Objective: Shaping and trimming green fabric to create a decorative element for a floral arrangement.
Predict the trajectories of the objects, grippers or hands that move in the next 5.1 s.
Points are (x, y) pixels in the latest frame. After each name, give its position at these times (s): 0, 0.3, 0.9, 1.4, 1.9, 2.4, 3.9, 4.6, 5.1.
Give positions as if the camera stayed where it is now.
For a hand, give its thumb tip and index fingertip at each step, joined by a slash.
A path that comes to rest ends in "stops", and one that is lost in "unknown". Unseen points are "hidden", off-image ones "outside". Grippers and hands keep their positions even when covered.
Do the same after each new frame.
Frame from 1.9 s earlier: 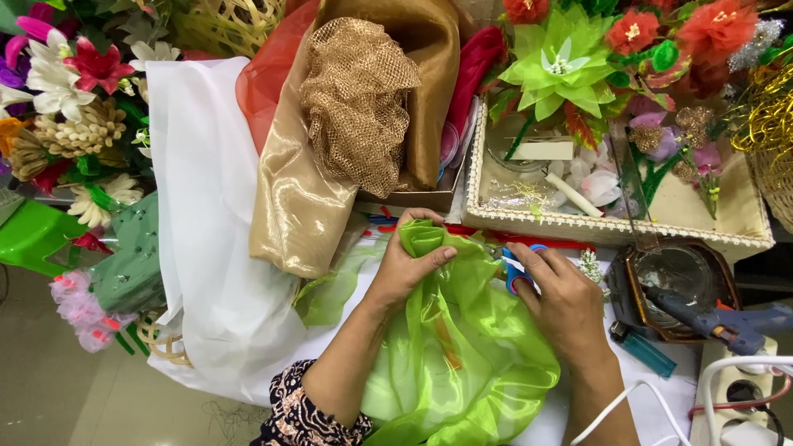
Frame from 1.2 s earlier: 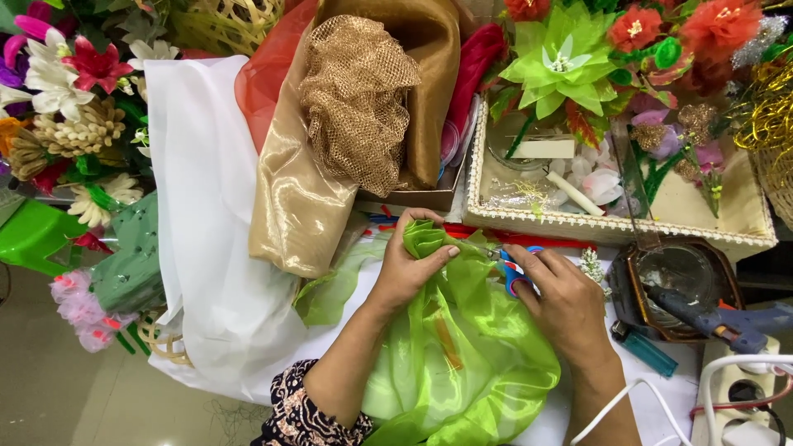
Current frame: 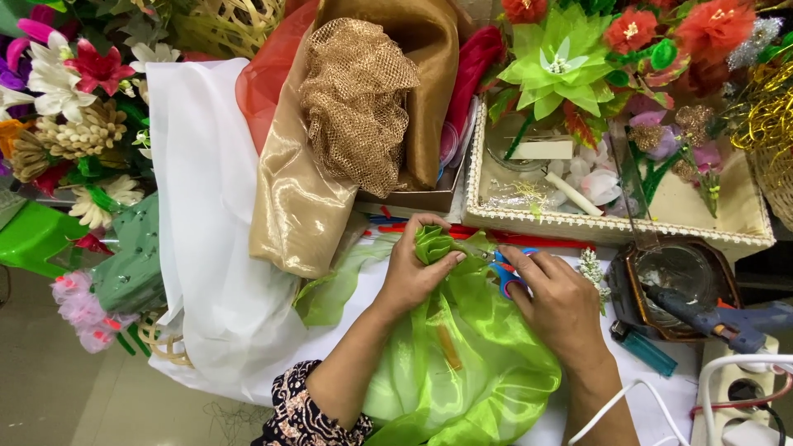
left hand: (463, 258)/(445, 226) (465, 259)/(447, 228) (449, 241)/(445, 222) (461, 261)/(443, 227) (463, 258)/(445, 231) (452, 249)/(443, 230) (455, 249)/(442, 233) stops

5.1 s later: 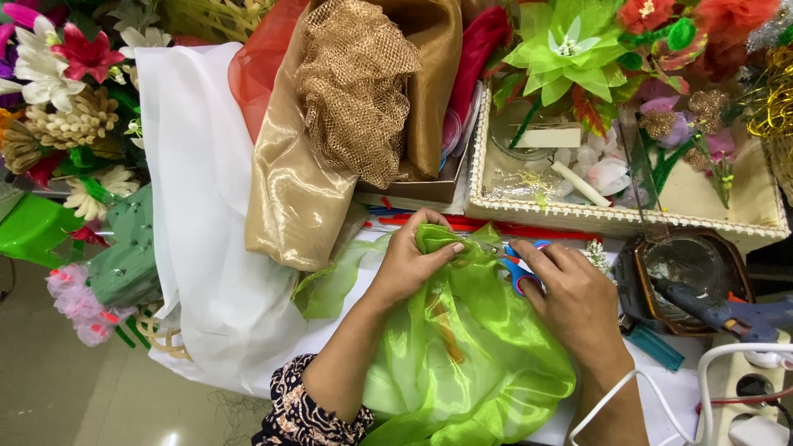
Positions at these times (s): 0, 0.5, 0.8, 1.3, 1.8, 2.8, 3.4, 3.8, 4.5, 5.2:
left hand: (461, 247)/(447, 231) (462, 250)/(447, 234) (460, 249)/(445, 227) (466, 255)/(451, 226) (465, 253)/(449, 227) (455, 247)/(436, 217) (460, 249)/(439, 221) (464, 253)/(445, 224) (470, 257)/(450, 225) (476, 266)/(459, 232)

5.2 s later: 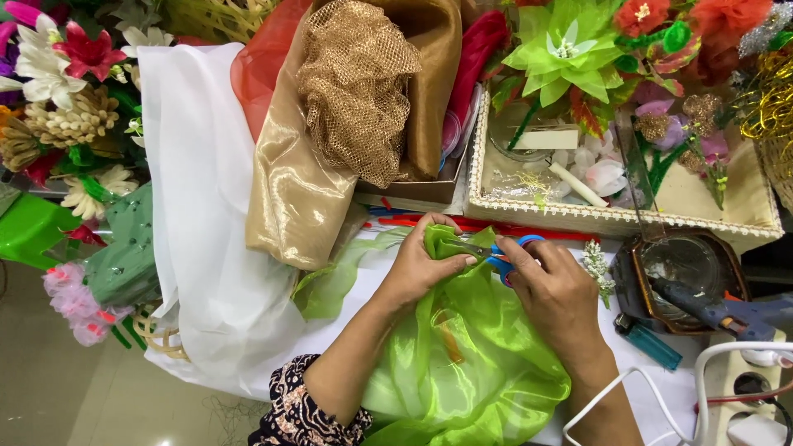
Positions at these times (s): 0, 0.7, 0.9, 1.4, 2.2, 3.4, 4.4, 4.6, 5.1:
blue-handled scissors: (494, 255) (516, 252) (516, 252) (512, 253) (506, 257) (506, 256) (503, 255) (501, 256) (511, 254)
left hand: (475, 264)/(458, 232) (452, 250)/(432, 210) (450, 241)/(429, 207) (454, 245)/(431, 208) (454, 241)/(432, 207) (457, 243)/(434, 207) (462, 247)/(438, 209) (466, 250)/(442, 212) (460, 249)/(436, 211)
right hand: (512, 269)/(500, 239) (531, 267)/(518, 237) (531, 266)/(519, 236) (523, 270)/(516, 235) (518, 276)/(509, 238) (517, 273)/(510, 237) (516, 275)/(509, 238) (514, 276)/(508, 239) (523, 270)/(515, 238)

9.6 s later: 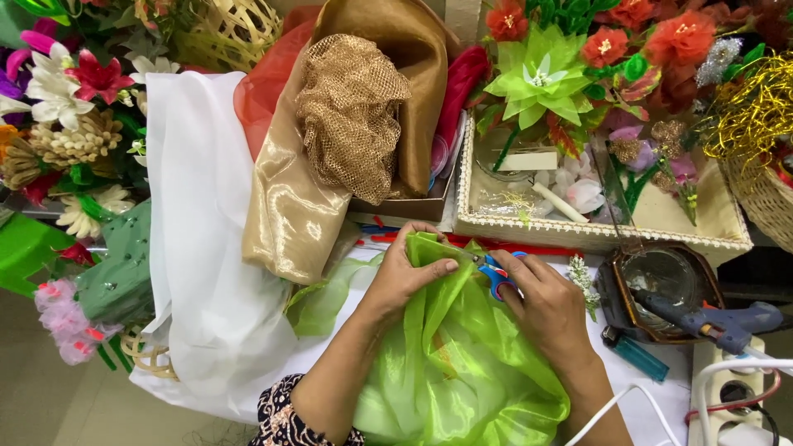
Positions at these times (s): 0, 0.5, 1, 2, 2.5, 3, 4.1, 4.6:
left hand: (457, 266)/(438, 235) (449, 253)/(433, 237) (453, 257)/(436, 239) (460, 264)/(443, 240) (439, 251)/(421, 224) (443, 251)/(425, 229) (452, 258)/(428, 231) (455, 260)/(432, 232)

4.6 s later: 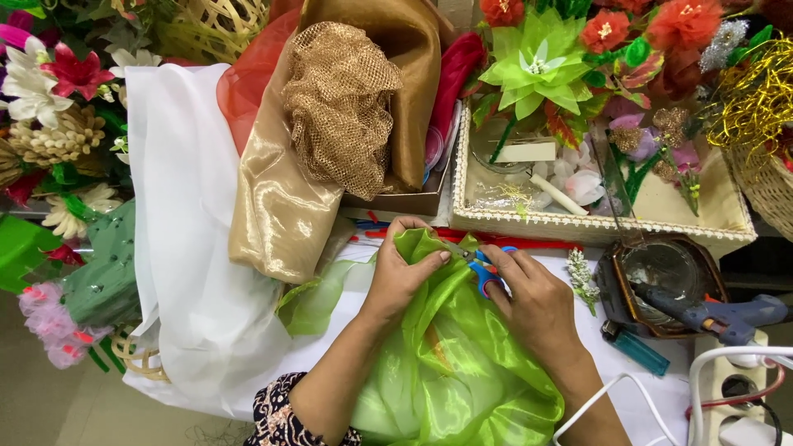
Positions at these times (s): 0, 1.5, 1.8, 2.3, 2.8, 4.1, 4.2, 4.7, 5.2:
left hand: (451, 256)/(428, 228) (443, 247)/(416, 219) (453, 254)/(428, 225) (436, 244)/(419, 220) (442, 249)/(425, 224) (435, 242)/(430, 226) (441, 248)/(433, 228) (443, 247)/(439, 239) (448, 255)/(436, 251)

